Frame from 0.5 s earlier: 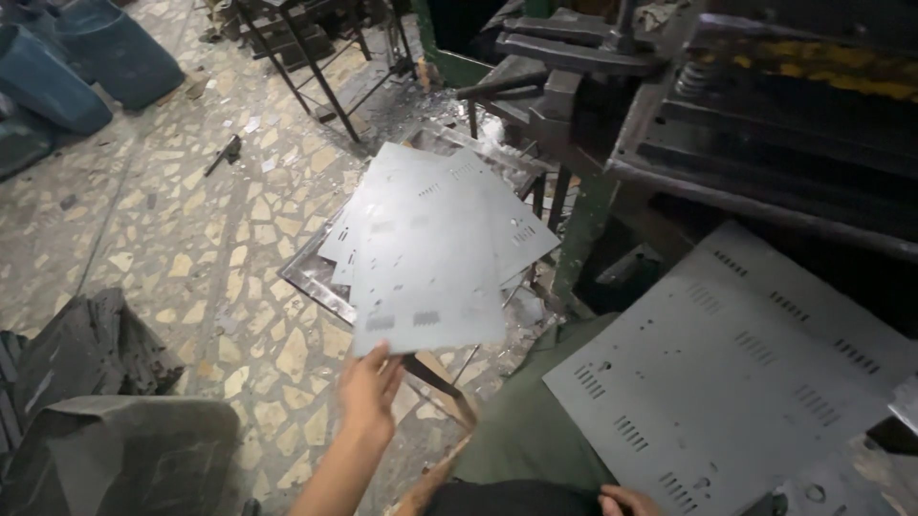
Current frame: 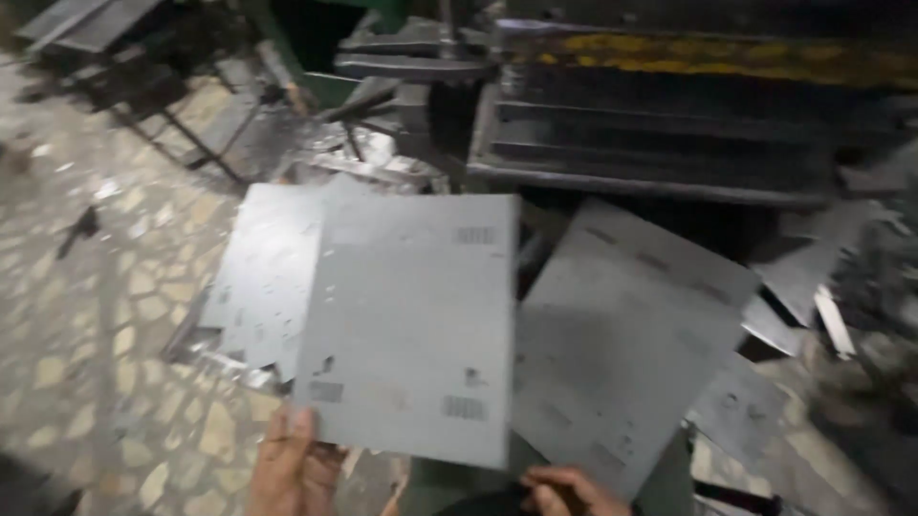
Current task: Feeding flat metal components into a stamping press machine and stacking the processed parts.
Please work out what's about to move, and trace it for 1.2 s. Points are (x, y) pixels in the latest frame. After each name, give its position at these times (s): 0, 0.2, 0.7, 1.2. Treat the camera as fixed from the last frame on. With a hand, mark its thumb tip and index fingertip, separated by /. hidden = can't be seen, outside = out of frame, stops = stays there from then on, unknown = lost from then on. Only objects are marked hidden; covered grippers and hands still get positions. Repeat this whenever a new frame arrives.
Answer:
slotted grey metal sheet: (410, 327) (571, 308) (679, 153) (682, 145)
left hand: (300, 423)/(313, 399) (436, 378)/(439, 358) (575, 181)/(568, 189) (586, 165)/(602, 179)
right hand: (542, 489)/(536, 478) (598, 473)/(605, 421) (737, 201)/(732, 219) (741, 184)/(738, 180)

